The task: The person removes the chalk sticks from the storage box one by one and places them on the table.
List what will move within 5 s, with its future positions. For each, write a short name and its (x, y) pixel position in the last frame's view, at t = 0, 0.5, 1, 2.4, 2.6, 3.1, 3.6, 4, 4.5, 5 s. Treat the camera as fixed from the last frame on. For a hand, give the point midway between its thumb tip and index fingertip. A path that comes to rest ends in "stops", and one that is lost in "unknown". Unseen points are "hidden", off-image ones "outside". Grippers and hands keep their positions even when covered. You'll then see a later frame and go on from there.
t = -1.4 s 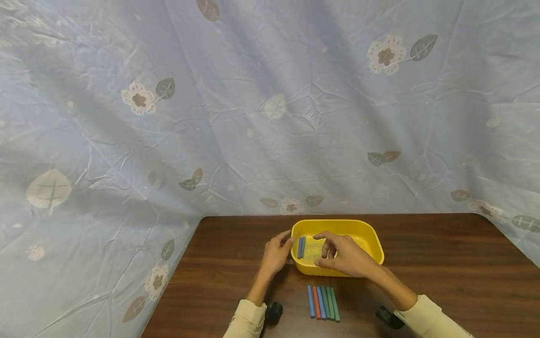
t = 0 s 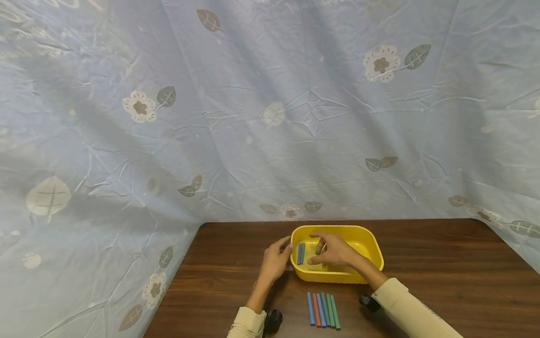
teal green chalk stick: (303, 253) (303, 253) (303, 253) (303, 252) (303, 250) (307, 248) (308, 251) (314, 260) (324, 274) (332, 289)
right hand: (307, 247) (304, 248) (303, 250) (302, 251) (301, 249) (306, 247) (307, 251) (313, 258) (322, 272) (331, 288)

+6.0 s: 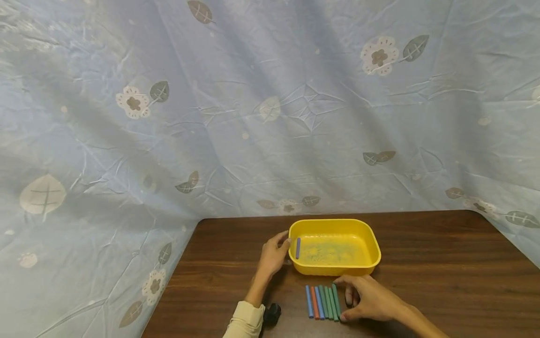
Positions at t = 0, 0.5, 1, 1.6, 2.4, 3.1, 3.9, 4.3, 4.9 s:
right hand: (335, 298) (335, 302) (335, 302) (330, 298) (312, 270) (304, 247) (302, 241) (298, 240) (297, 244)

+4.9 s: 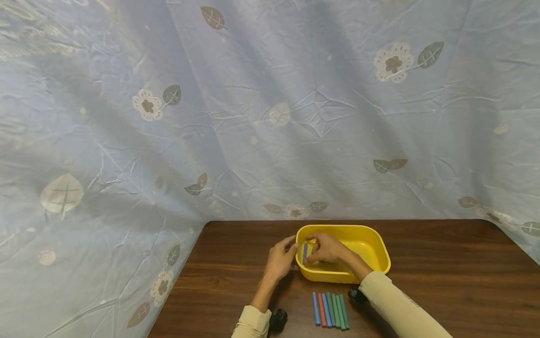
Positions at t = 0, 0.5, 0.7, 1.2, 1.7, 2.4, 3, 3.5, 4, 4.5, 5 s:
blue chalk stick: (305, 253) (305, 253) (305, 253) (305, 252) (307, 248) (316, 247) (325, 260) (339, 276) (347, 294) (349, 307) (349, 310)
right hand: (304, 249) (304, 253) (304, 253) (303, 250) (307, 245) (315, 245) (324, 259) (339, 275) (346, 291) (347, 302) (346, 307)

